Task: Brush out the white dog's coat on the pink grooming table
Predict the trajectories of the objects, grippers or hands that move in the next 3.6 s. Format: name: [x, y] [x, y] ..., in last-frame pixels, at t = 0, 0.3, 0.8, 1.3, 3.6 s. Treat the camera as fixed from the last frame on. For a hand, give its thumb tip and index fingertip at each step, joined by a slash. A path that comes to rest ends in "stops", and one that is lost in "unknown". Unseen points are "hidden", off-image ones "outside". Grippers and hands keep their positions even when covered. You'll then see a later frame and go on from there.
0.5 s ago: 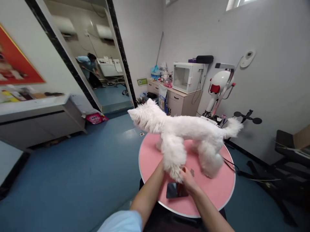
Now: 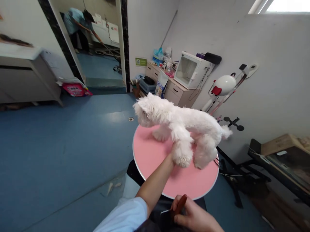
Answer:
white fluffy dog: hidden hidden [173, 123] hidden [180, 125]
slicker brush with wooden handle: [174, 213] [178, 130] [173, 129] [170, 127] [178, 129]
right hand: [177, 219]/[176, 212] [182, 133]/[183, 133] [177, 130]/[178, 129] [173, 127]/[175, 126] [181, 127]/[183, 127]

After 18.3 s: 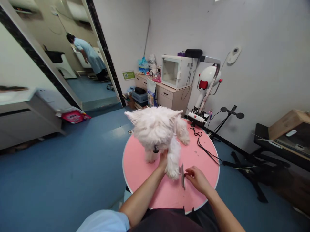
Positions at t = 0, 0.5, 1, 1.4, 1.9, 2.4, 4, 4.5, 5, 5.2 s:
white fluffy dog: [162, 131] [155, 134] [153, 135] [152, 136] [153, 133] hidden hidden [149, 139] [149, 142] [147, 140]
slicker brush with wooden handle: [184, 175] [190, 154] [188, 128] [170, 146] [172, 146] [171, 143] [179, 132] [175, 129] [172, 136] [171, 137]
right hand: [186, 176]/[185, 174] [185, 151]/[184, 153] [184, 135]/[186, 135] [175, 143]/[176, 142] [178, 139]/[179, 140] [174, 139]/[175, 140] [177, 138]/[177, 138] [171, 137]/[173, 137] [168, 142]/[171, 143] [169, 142]/[171, 142]

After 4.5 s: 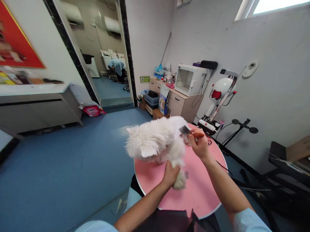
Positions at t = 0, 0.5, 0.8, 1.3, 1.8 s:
slicker brush with wooden handle: [189, 132] [186, 138] [185, 139] [185, 145] [182, 148]
right hand: [185, 138]/[186, 139] [182, 143]/[184, 144] [183, 143]/[184, 143] [184, 146]/[186, 146] [183, 146]/[184, 146]

